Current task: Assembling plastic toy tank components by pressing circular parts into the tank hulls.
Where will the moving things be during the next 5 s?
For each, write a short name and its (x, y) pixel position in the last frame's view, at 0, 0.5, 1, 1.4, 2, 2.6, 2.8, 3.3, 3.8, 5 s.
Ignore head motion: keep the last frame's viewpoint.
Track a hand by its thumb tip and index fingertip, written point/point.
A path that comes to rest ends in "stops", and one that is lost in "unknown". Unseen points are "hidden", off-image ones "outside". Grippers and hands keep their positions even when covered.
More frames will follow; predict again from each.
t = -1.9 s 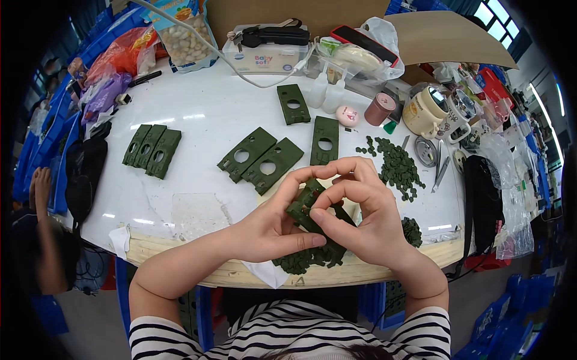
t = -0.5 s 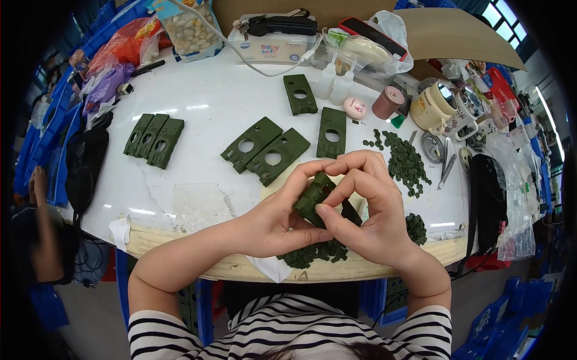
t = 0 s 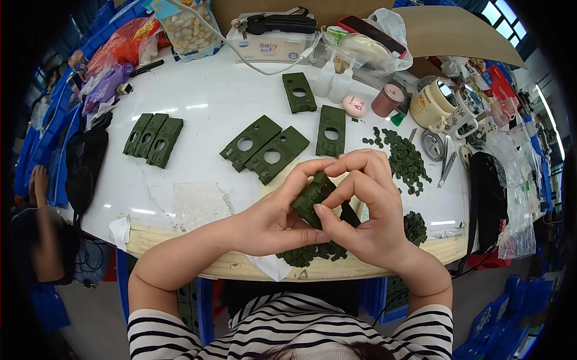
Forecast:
green plastic tank hull: (322, 202) (292, 233) (305, 178) (290, 160) (288, 151) stops
small green plastic hatch piece: hidden hidden hidden hidden (392, 193) (336, 176) (333, 178) (328, 181) stops
left hand: (325, 232)/(336, 162) (290, 231)/(342, 207) (319, 219)/(316, 133) (304, 186)/(302, 126) (297, 173)/(301, 118) (298, 175)/(303, 120) (302, 179)/(306, 123) stops
right hand: (325, 209)/(336, 205) (336, 254)/(314, 174) (337, 210)/(353, 155) (404, 212)/(410, 209) (396, 199)/(398, 196) (343, 180)/(348, 175) (340, 185)/(345, 177) (335, 188)/(341, 184) stops

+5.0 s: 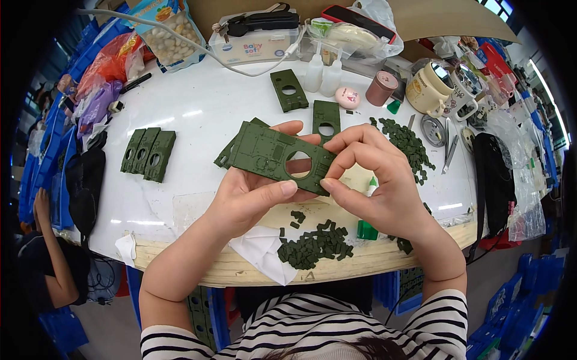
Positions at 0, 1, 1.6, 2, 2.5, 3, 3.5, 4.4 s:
green plastic tank hull: (282, 158) (278, 157) (274, 154) (275, 161) (273, 158) (267, 154) (267, 156) (175, 188)
left hand: (297, 184)/(298, 123) (297, 186)/(290, 117) (290, 183)/(290, 118) (282, 193)/(300, 125) (277, 191)/(296, 121) (269, 186)/(289, 117) (270, 188)/(290, 116) (161, 173)/(181, 173)
right hand: (330, 185)/(338, 178) (331, 181)/(336, 172) (326, 194)/(325, 178) (331, 205)/(330, 183) (315, 217)/(308, 190) (314, 212)/(317, 181) (310, 223)/(314, 190) (332, 177)/(337, 164)

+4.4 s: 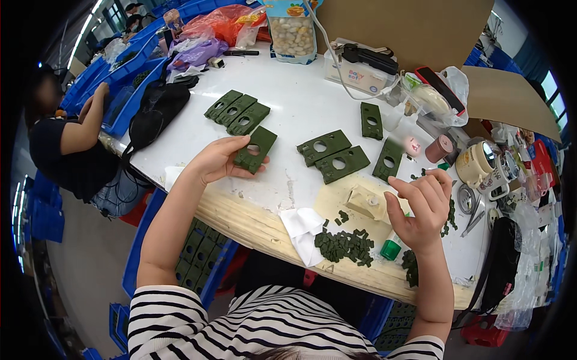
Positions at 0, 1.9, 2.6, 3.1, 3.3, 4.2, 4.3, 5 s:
green plastic tank hull: (256, 149) hidden (273, 128) stops
green plastic tank hull: (324, 147) (324, 147) (324, 147) (324, 147) (324, 147) (375, 160) (373, 169) (372, 163)
small round green plastic part: hidden hidden hidden (421, 200) (421, 200) (419, 169) (415, 174) (423, 172)
left hand: (248, 133)/(260, 143) (325, 47)/(327, 38) (297, 169)/(306, 128) (304, 164)/(307, 124) (301, 157)/(300, 123) (359, 177)/(372, 137) (357, 187)/(371, 149) (357, 176)/(370, 141)
right hand: (386, 191)/(394, 182) (220, 191)/(222, 161) (439, 212)/(441, 209) (426, 206)/(427, 200) (428, 205)/(429, 200) (422, 177)/(419, 169) (418, 182)/(416, 173) (429, 175)/(427, 170)

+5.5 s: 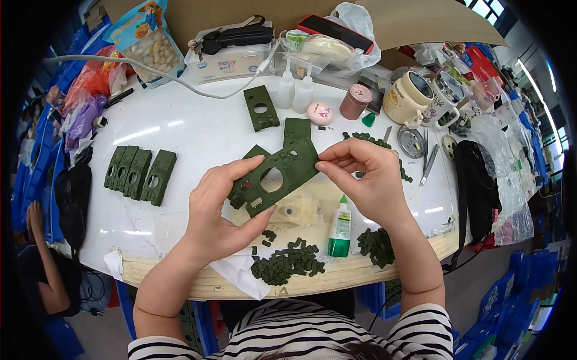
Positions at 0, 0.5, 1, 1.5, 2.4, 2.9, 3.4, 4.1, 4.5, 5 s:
green plastic tank hull: (278, 176) (282, 179) (289, 189) (292, 192) (291, 191) (259, 141) (266, 149) (265, 149) (260, 143) (286, 194)
small round green plastic part: (317, 161) (324, 159) (317, 172) (315, 173) hidden hidden hidden hidden hidden hidden
small flat green plastic cover: hidden hidden hidden hidden hidden hidden hidden (304, 229) (322, 193) (344, 168)
left hand: (266, 206)/(258, 161) (267, 210)/(263, 163) (268, 217)/(272, 175) (274, 219)/(280, 177) (272, 219)/(278, 174) (248, 180)/(224, 133) (258, 185)/(235, 138) (257, 186)/(229, 139) (252, 182)/(224, 136) (260, 207)/(258, 143)
right hand: (323, 166)/(325, 160) (333, 164)/(325, 151) (323, 182)/(326, 173) (320, 183)/(322, 177) (323, 177)/(332, 173) (310, 226)/(314, 216) (300, 265)/(295, 256) (303, 237)/(304, 229) (325, 196)/(326, 185) (346, 178)/(344, 164)

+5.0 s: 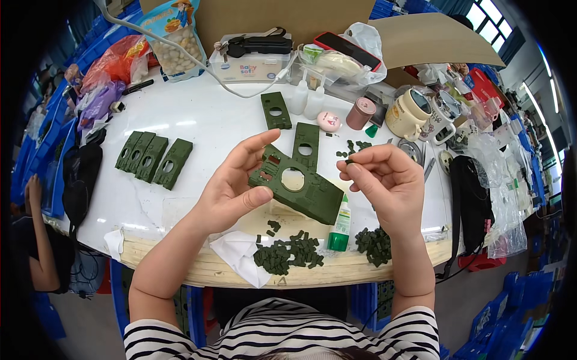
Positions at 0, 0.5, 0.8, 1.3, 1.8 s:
green plastic tank hull: (297, 184) (312, 213) (310, 212) stops
small flat green plastic cover: (349, 162) (317, 196) (303, 207) stops
left hand: (275, 190)/(276, 137) (292, 216)/(302, 166) (296, 226)/(304, 172) stops
right hand: (350, 170)/(349, 160) (322, 203)/(322, 196) (310, 216)/(313, 209) stops

